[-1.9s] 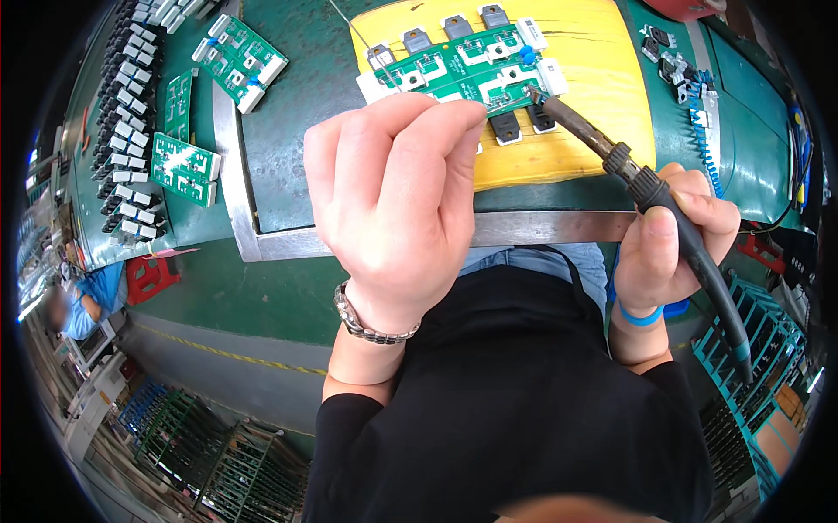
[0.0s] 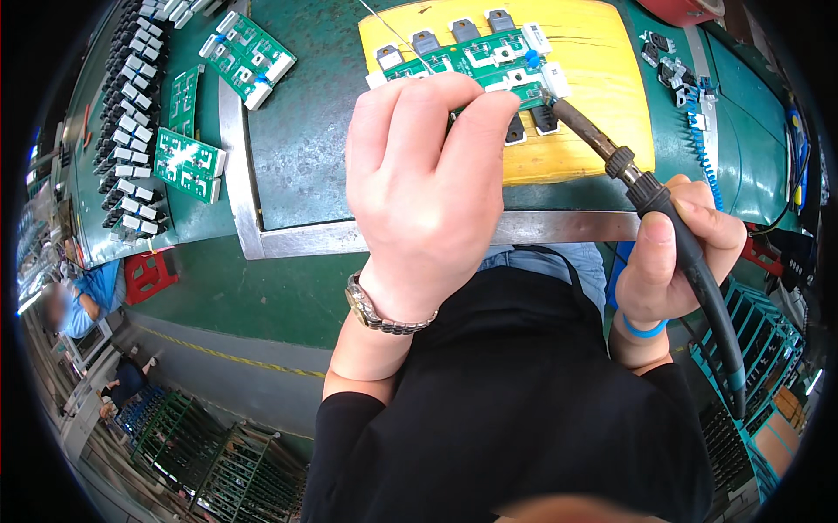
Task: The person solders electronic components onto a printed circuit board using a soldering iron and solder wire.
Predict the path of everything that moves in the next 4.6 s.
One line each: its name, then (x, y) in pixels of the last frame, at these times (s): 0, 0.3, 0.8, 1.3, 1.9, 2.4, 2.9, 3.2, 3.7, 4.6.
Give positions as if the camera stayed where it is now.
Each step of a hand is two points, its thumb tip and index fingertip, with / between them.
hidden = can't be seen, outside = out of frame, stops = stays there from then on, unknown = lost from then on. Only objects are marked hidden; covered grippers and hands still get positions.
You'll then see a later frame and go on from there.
black-handled soldering iron: hidden (663, 205) (628, 198) (624, 195) (643, 193) (634, 175) (654, 180) (636, 172) (634, 168) (754, 201)
thin silver solder wire: (403, 42) (394, 40) (378, 37) (396, 31) (383, 38) (404, 28) (366, 42) (378, 38) (401, 29) (226, 88)
left hand: (488, 109)/(499, 98) (475, 100)/(483, 87) (502, 99)/(511, 87) (509, 95)/(521, 84) (482, 84)/(493, 73) (505, 92)/(522, 78) (470, 88)/(480, 78) (481, 92)/(493, 82) (511, 111)/(520, 84) (318, 123)/(315, 113)

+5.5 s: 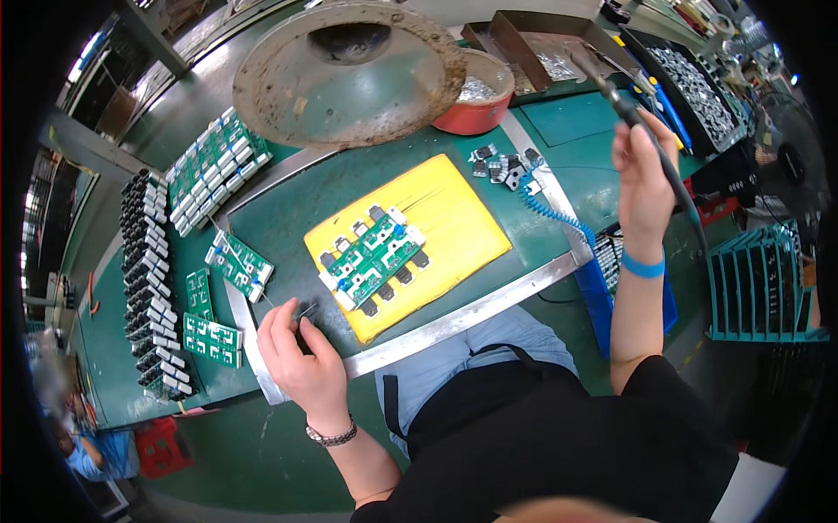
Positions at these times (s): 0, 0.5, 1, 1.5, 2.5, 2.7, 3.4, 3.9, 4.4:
black-handled soldering iron: (627, 110) (591, 87) stops
green circuit board with eight transistors: (372, 260) (372, 260) (373, 251) (308, 232) (114, 389) (119, 385) (117, 376) (115, 365) (143, 366)
left hand: (301, 323)/(294, 305) (326, 305)/(290, 278) (355, 296)/(333, 254) (256, 272)/(295, 256) (134, 398)/(130, 397) (135, 394)/(135, 392) (130, 392)/(126, 390) (129, 385)/(120, 382) (152, 386)/(145, 382)
right hand: (639, 130)/(637, 115) (614, 94)/(593, 89) (610, 173)/(589, 166) (566, 217)/(550, 207) (544, 203)/(537, 197) (545, 199)/(537, 195) (539, 211)/(534, 208) (544, 207)/(537, 201) (544, 204)/(537, 200)

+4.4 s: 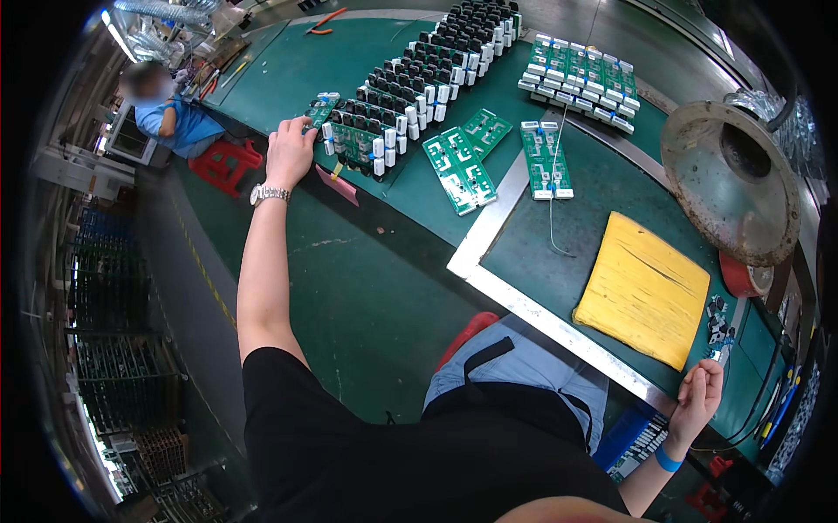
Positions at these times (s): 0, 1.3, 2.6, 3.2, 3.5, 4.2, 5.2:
left hand: (310, 130)/(305, 121) (336, 206)/(315, 185) (213, 50)/(221, 14) (314, 191)/(336, 106) (346, 202)/(367, 108) (361, 174)/(384, 99) (368, 162)/(386, 86)
right hand: (700, 369)/(700, 362) (681, 351)/(688, 344) (650, 381)/(659, 386) (511, 273)/(553, 256) (490, 202)/(537, 194) (376, 166)/(462, 103) (433, 131)/(506, 109)

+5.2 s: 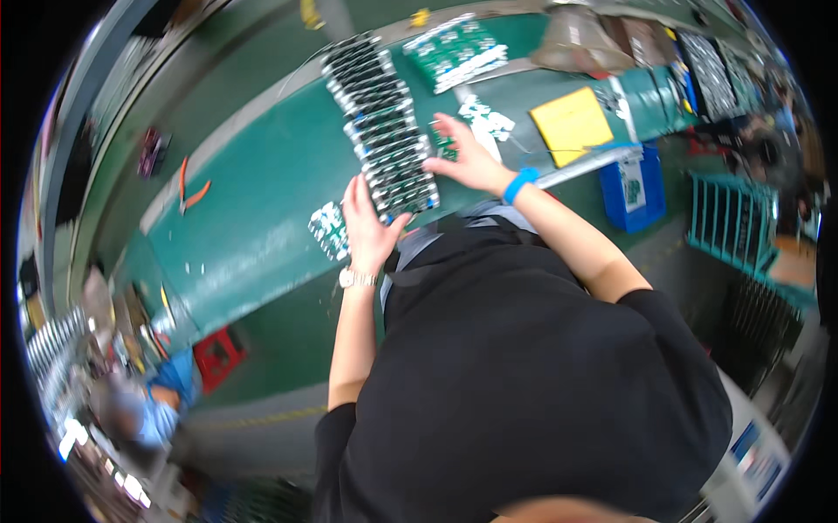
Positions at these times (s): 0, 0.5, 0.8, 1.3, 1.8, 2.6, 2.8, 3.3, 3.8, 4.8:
bunch of upright green circuit boards: (397, 177) (397, 177) (397, 177) (397, 177) (396, 176) (398, 167) (395, 168) (393, 178) (304, 163) (300, 110)
left hand: (406, 216)/(363, 174) (400, 203)/(401, 162) (405, 204)/(402, 160) (408, 221)/(389, 164) (406, 217)/(383, 164) (403, 213)/(364, 152) (406, 211)/(370, 152) (407, 217)/(366, 170) (337, 197)/(278, 157) (319, 144)/(279, 94)
right hand: (426, 168)/(436, 116) (452, 142)/(451, 142) (445, 153)/(438, 118) (417, 160)/(419, 114) (418, 169)/(418, 126) (386, 172)/(408, 132) (384, 170)/(411, 134) (391, 203)/(407, 143) (325, 167)/(321, 114) (296, 102)/(328, 68)

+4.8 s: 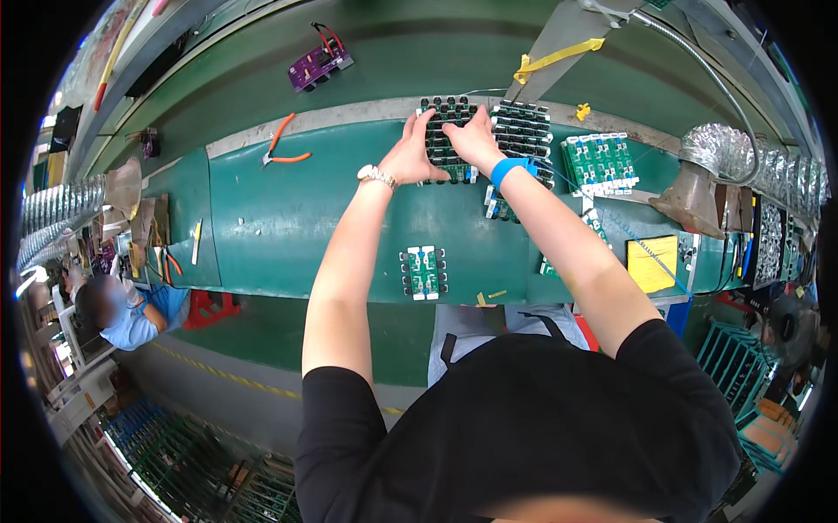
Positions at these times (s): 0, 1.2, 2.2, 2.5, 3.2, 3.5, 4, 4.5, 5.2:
green circuit board with eight transistors: (423, 272) (423, 272) (450, 166) (453, 179) (461, 192) stops
left hand: (445, 178)/(431, 107) (427, 232)/(385, 204) (428, 179)/(452, 155) (425, 193)/(438, 163) (565, 300)/(579, 262) (637, 296)/(657, 252) (643, 245)/(667, 254) (637, 357)/(661, 303) (629, 287)/(669, 279)
right hand: (444, 126)/(484, 108) (583, 231)/(576, 222) (592, 258)/(591, 247) (604, 268)/(603, 260) (617, 269)/(602, 245) (687, 256)/(641, 230) (626, 297)/(643, 258) (678, 362)/(653, 322) (633, 323)/(654, 285)

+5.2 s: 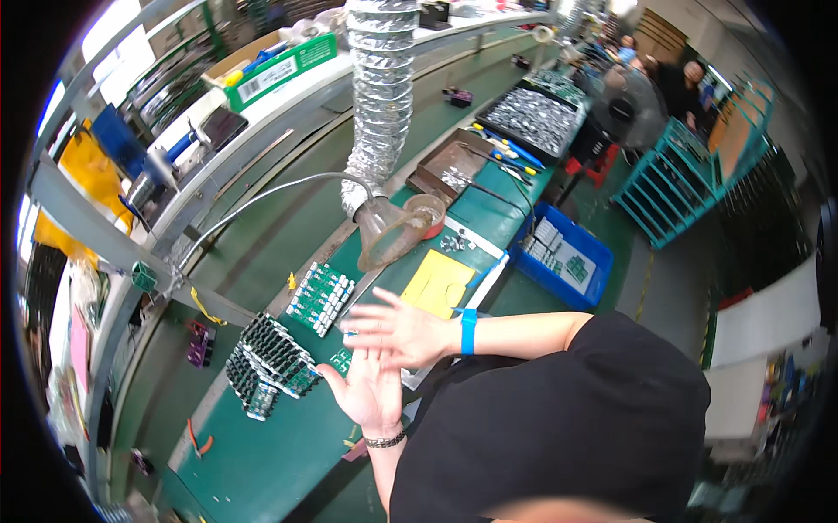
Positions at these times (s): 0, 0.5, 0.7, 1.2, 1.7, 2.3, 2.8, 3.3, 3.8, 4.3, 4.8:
left hand: (314, 366)/(361, 319) (494, 251)/(454, 218) (433, 271)/(391, 261) (369, 315)/(400, 262) (424, 309)/(389, 295) (415, 384)/(397, 384) (417, 385)/(408, 383) (409, 310)/(405, 298) (419, 302)/(414, 304) (429, 300)/(424, 296) (409, 295)/(376, 269)
right hand: (382, 368)/(350, 338) (460, 204)/(425, 232) (473, 203)/(418, 236) (430, 286)/(399, 263) (479, 187)/(436, 220) (491, 232)/(471, 251) (483, 296)/(475, 304) (476, 287)/(466, 293) (482, 303)/(471, 309) (463, 279)/(442, 285) (476, 188)/(424, 216)

